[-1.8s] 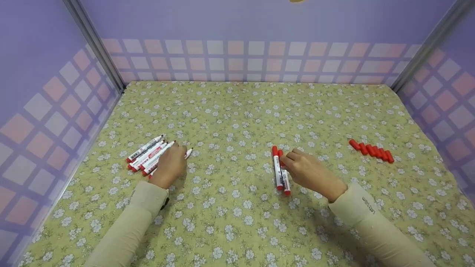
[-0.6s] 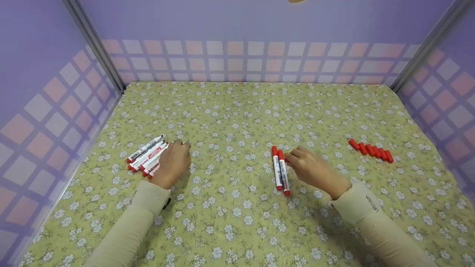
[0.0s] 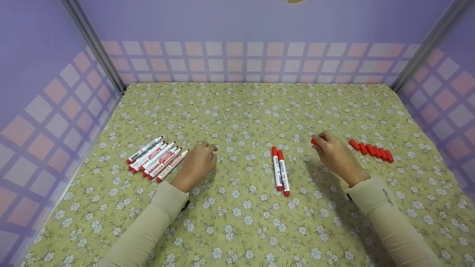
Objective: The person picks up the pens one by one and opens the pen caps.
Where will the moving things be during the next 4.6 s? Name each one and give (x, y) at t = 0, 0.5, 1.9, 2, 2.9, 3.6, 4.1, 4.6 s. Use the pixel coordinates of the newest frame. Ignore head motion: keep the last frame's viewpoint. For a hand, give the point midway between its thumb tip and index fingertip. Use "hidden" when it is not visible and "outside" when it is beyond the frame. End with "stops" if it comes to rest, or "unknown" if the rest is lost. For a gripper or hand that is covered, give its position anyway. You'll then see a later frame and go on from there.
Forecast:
red marker cap: (314, 142) (349, 136) (397, 148) (398, 151) (395, 155) (396, 154) hidden hidden
white marker with dark print: (278, 172) (278, 172) (278, 172) (278, 172) (278, 174) (273, 180) (273, 174) (268, 168)
left hand: (215, 149) (244, 152) (273, 159) (273, 159) (275, 163) (275, 165) (275, 164) (271, 159)
right hand: (309, 140) (343, 134) (390, 149) (390, 152) (389, 155) (389, 151) (383, 145) (359, 135)

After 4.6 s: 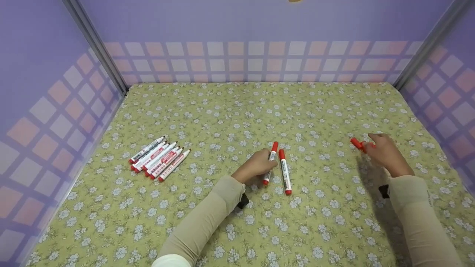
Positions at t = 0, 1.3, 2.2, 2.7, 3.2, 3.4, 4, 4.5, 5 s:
white marker with dark print: (269, 168) (274, 153) (275, 156) (275, 156) (273, 155) (270, 155) (245, 150) (217, 148) (201, 149)
red marker cap: (275, 147) (287, 152) (281, 156) (281, 157) (282, 156) (281, 155) (283, 156) stops
left hand: (272, 158) (277, 152) (275, 155) (276, 154) (271, 154) (267, 155) (245, 150) (218, 147) (202, 149)
right hand: (361, 134) (286, 150) (277, 155) (278, 154) (279, 153) (279, 154) (279, 156) stops

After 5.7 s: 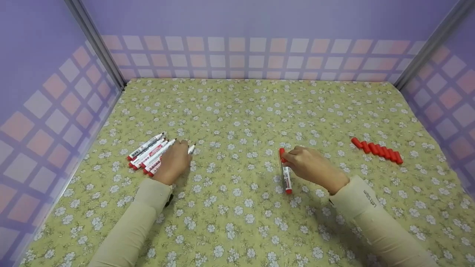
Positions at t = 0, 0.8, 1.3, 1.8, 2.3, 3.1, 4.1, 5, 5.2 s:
white marker with dark print: (191, 150) (192, 150) (179, 165) stops
red marker cap: (284, 159) (298, 150) (306, 144) (330, 138) (348, 138) (354, 142) (353, 143) hidden hidden
white marker with dark print: (286, 176) (286, 176) (286, 176) (286, 176) (286, 176) (286, 175) (279, 176) (282, 152) (282, 153)
red marker cap: (282, 152) (282, 152) (282, 152) (282, 152) (282, 152) (283, 153) (285, 153) (291, 149) (292, 151)
left hand: (188, 150) (189, 148) (210, 146) (241, 148) (266, 151) (280, 155) (280, 164) (280, 151) (280, 151)
right hand: (280, 160) (285, 157) (302, 144) (325, 138) (342, 138) (348, 142) (349, 142) (327, 127) (314, 131)

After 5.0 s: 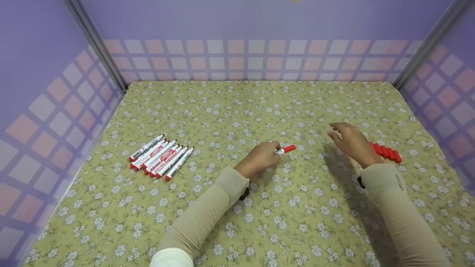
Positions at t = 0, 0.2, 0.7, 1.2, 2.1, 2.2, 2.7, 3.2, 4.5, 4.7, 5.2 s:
white marker with dark print: (281, 151) (280, 153) (278, 153) (276, 156) (272, 157) (272, 157) (271, 157) (263, 153) (216, 145) (209, 146) (199, 151)
red marker cap: (289, 148) (290, 150) (287, 152) (283, 156) (277, 158) (277, 157) (279, 156) (281, 155) stops
left hand: (279, 150) (279, 151) (280, 152) (277, 153) (273, 156) (273, 156) (271, 156) (262, 153) (216, 144) (209, 145) (197, 151)
right hand: (325, 127) (312, 130) (286, 147) (277, 157) (275, 158) (274, 157) (276, 157) (279, 155) stops

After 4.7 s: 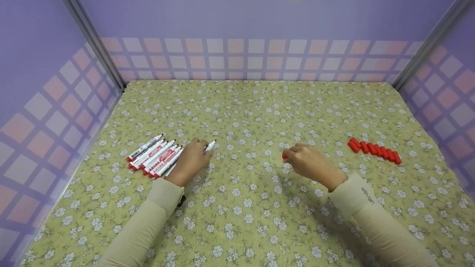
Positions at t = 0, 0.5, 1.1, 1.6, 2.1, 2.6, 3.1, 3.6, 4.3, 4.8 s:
white marker with dark print: (209, 147) (199, 152) (193, 154) (193, 154) (195, 154) (181, 167) stops
red marker cap: (284, 156) (285, 157) (284, 157) (286, 157) (291, 154) (305, 147) (324, 141) (340, 143) (349, 148) (349, 148)
left hand: (209, 146) (197, 151) (188, 154) (188, 155) (192, 152) (211, 151) (230, 158) (245, 164) (251, 168) (252, 168)
right hand: (281, 156) (281, 158) (282, 158) (283, 159) (288, 156) (300, 146) (320, 143) (334, 143) (344, 147) (343, 148)

